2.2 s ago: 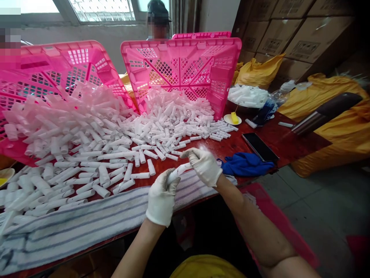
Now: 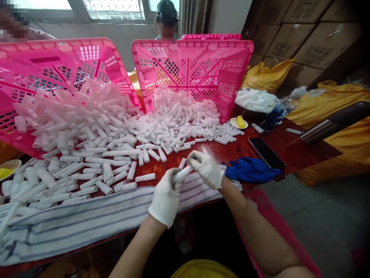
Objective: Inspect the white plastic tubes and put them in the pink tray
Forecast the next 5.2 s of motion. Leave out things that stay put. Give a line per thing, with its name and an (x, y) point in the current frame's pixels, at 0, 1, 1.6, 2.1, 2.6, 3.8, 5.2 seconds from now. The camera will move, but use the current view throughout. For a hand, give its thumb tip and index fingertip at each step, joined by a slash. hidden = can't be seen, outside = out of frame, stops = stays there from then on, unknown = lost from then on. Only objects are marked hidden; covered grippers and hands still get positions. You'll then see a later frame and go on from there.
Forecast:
white plastic tube: (145, 178) (145, 178) (161, 171) (170, 171) (180, 175) hidden hidden
white plastic tube: (129, 186) (129, 186) (129, 186) (129, 186) (129, 186) hidden (181, 184)
left hand: (181, 177)/(179, 171) (187, 176)/(195, 184) (162, 171)/(159, 169) (171, 171)/(165, 167) (172, 171)/(176, 180) (143, 182)/(147, 174) (184, 180)/(183, 177)
right hand: (185, 158)/(186, 164) (190, 167)/(188, 172) (190, 166)/(197, 159) (186, 159)/(185, 163) (193, 164)/(186, 162) (200, 152)/(199, 148) (198, 151)/(192, 152)

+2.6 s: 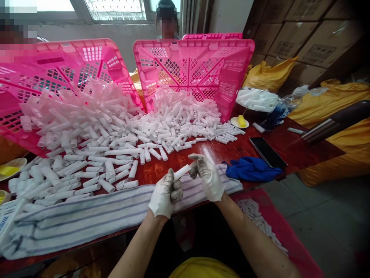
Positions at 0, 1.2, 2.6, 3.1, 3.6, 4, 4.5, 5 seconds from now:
white plastic tube: (131, 185) hidden (182, 181) (181, 172) (188, 179) (265, 204) hidden hidden
white plastic tube: (134, 169) (134, 169) (134, 169) (134, 169) (134, 169) (143, 173) (165, 171) (182, 172)
left hand: (173, 169)/(177, 178) (145, 180)/(148, 172) (185, 178)/(184, 175) (180, 177)/(182, 181) (183, 177)/(190, 188) (152, 174)/(146, 167) (171, 168)/(170, 166) (184, 179)/(180, 175)
right hand: (194, 162)/(187, 160) (201, 151)/(200, 147) (199, 149)/(193, 150) (223, 146)/(200, 146) (192, 171)/(191, 172) (244, 177)/(250, 174) (194, 144)/(193, 140) (191, 151)/(198, 151)

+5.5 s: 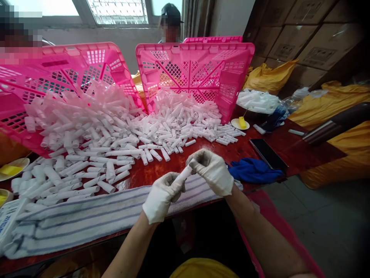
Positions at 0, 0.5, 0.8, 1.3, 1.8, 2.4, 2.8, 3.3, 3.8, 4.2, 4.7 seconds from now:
white plastic tube: (183, 177) (184, 174) (186, 176) (207, 184) hidden hidden hidden hidden hidden hidden hidden
white plastic tube: hidden hidden hidden hidden hidden (179, 169) (181, 172) (187, 175) (267, 215) hidden hidden
white plastic tube: hidden hidden hidden hidden hidden (149, 164) (149, 164) (149, 164) (140, 180) (153, 170) (175, 169)
left hand: (186, 177)/(183, 180) (185, 175)/(184, 178) (188, 179)/(187, 180) (201, 186)/(199, 181) (154, 163)/(157, 161) (183, 176)/(180, 170) (181, 176)/(186, 180) (188, 176)/(195, 184) (137, 179)/(144, 174) (158, 171)/(152, 161) (179, 169)/(173, 164)
right hand: (188, 161)/(191, 162) (190, 162)/(192, 165) (195, 165)/(195, 167) (214, 172)/(214, 173) unknown

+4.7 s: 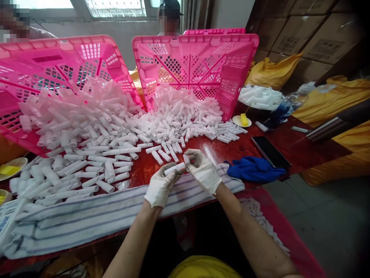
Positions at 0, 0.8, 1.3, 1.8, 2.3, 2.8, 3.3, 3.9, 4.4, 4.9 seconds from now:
white plastic tube: (175, 169) (183, 172) (182, 173) (186, 170) (267, 202) hidden hidden hidden hidden hidden
white plastic tube: (157, 158) (157, 158) (157, 158) (157, 158) (155, 159) (154, 167) (186, 172) (185, 169) (194, 180) (273, 217)
thin white plastic insert: hidden hidden hidden hidden hidden (175, 150) (195, 163) hidden hidden hidden
left hand: (178, 169)/(173, 164) (181, 172)/(184, 182) (180, 176)/(182, 172) (187, 178)/(182, 176) (155, 167)/(163, 160) (155, 164)/(154, 161) (188, 174)/(187, 169) (189, 175)/(186, 169) (193, 184)/(201, 192) (111, 150)/(102, 145)
right hand: (186, 161)/(188, 152) (186, 161)/(187, 161) (189, 160)/(190, 162) (192, 157)/(192, 162) (248, 179)/(254, 175) (176, 157)/(172, 152) (193, 155)/(202, 151) (191, 159)/(193, 159) (198, 175)/(196, 176) (265, 156)/(269, 152)

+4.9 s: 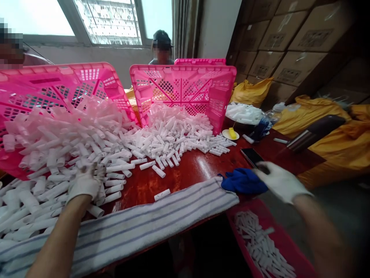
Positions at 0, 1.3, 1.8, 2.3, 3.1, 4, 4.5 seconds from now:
thin white plastic insert: hidden hidden (197, 181) (193, 182) (190, 179) (192, 185) hidden
left hand: (103, 168)/(93, 163) (164, 192)/(167, 188) (165, 185)/(164, 177) (165, 186)/(166, 174) unknown

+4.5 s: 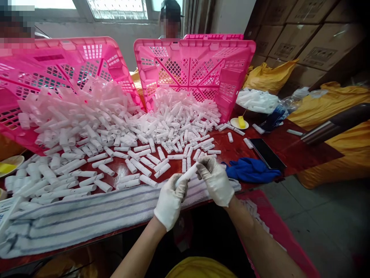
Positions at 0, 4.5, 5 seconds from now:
right hand: (198, 163)/(198, 162) (191, 169)/(201, 175) unknown

